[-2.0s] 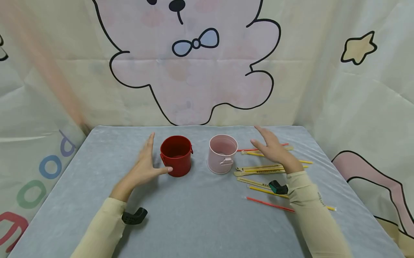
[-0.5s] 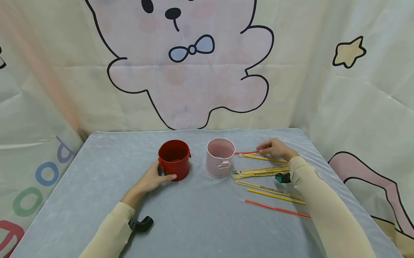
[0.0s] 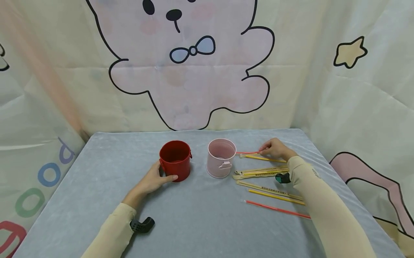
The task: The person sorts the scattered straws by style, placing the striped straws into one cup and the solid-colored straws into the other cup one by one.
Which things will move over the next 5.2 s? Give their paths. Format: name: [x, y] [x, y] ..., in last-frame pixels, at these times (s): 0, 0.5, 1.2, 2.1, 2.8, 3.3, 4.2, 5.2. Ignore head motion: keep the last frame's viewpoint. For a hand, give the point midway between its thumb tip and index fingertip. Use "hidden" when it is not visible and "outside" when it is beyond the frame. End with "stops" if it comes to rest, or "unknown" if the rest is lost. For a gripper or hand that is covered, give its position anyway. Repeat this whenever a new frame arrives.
red wrapped straw: [261, 152] [261, 152] [260, 138] [241, 108] [223, 90] [200, 103] [181, 122] [170, 131]
right hand: [264, 153] [263, 154] [265, 140] [246, 113] [220, 105] [199, 113] [183, 128] [175, 135]

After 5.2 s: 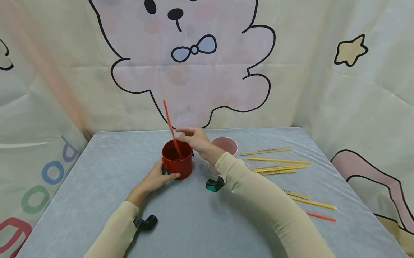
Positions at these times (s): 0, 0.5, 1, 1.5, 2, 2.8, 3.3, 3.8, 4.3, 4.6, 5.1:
right hand: [177, 134] [178, 132] [185, 128] [201, 125] [220, 124] [247, 132] [263, 145] [272, 158] [272, 159] stops

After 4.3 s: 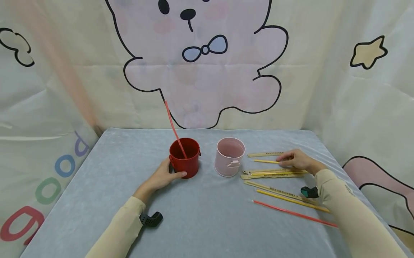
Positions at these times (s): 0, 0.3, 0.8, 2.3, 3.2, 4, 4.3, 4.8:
yellow wrapped straw: [281, 163] [282, 163] [284, 164] [272, 137] [253, 122] [224, 102] [212, 99] [201, 92]
right hand: [281, 163] [282, 164] [282, 165] [270, 139] [251, 122] [225, 104] [213, 100] [203, 91]

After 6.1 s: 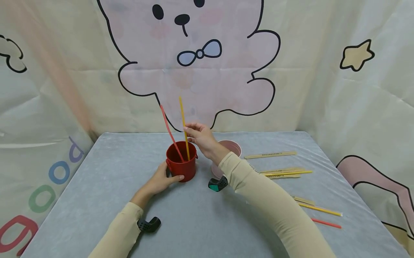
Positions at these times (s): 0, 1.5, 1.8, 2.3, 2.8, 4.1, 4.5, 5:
yellow wrapped straw: [281, 173] [281, 173] [281, 173] [281, 173] [281, 173] [281, 173] [281, 173] [273, 169]
right hand: [186, 127] [203, 125] [219, 127] [240, 134] [257, 138] [283, 166] [285, 173] [285, 175]

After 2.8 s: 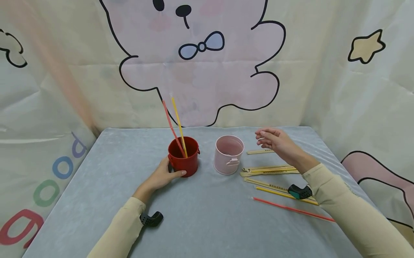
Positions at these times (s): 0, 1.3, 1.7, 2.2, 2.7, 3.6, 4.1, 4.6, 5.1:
yellow wrapped straw: [279, 170] [279, 170] [279, 170] [280, 169] [283, 172] [282, 166] [277, 150] [269, 135] [262, 124]
right hand: [260, 134] [286, 162] [288, 169] [289, 171] [288, 173] [290, 167] [284, 151] [273, 140] [265, 132]

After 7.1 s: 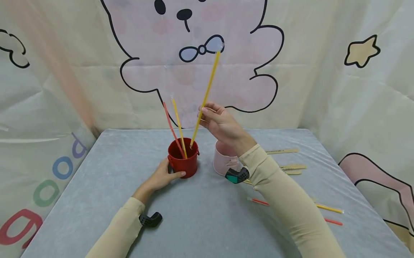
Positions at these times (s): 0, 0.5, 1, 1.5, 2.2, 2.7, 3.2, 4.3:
yellow wrapped straw: [205, 100] [195, 108] [188, 119] [187, 120] [188, 122] [184, 127] stops
right hand: [204, 109] [196, 114] [190, 124] [189, 126] [189, 127] [194, 126] [204, 125] [247, 150]

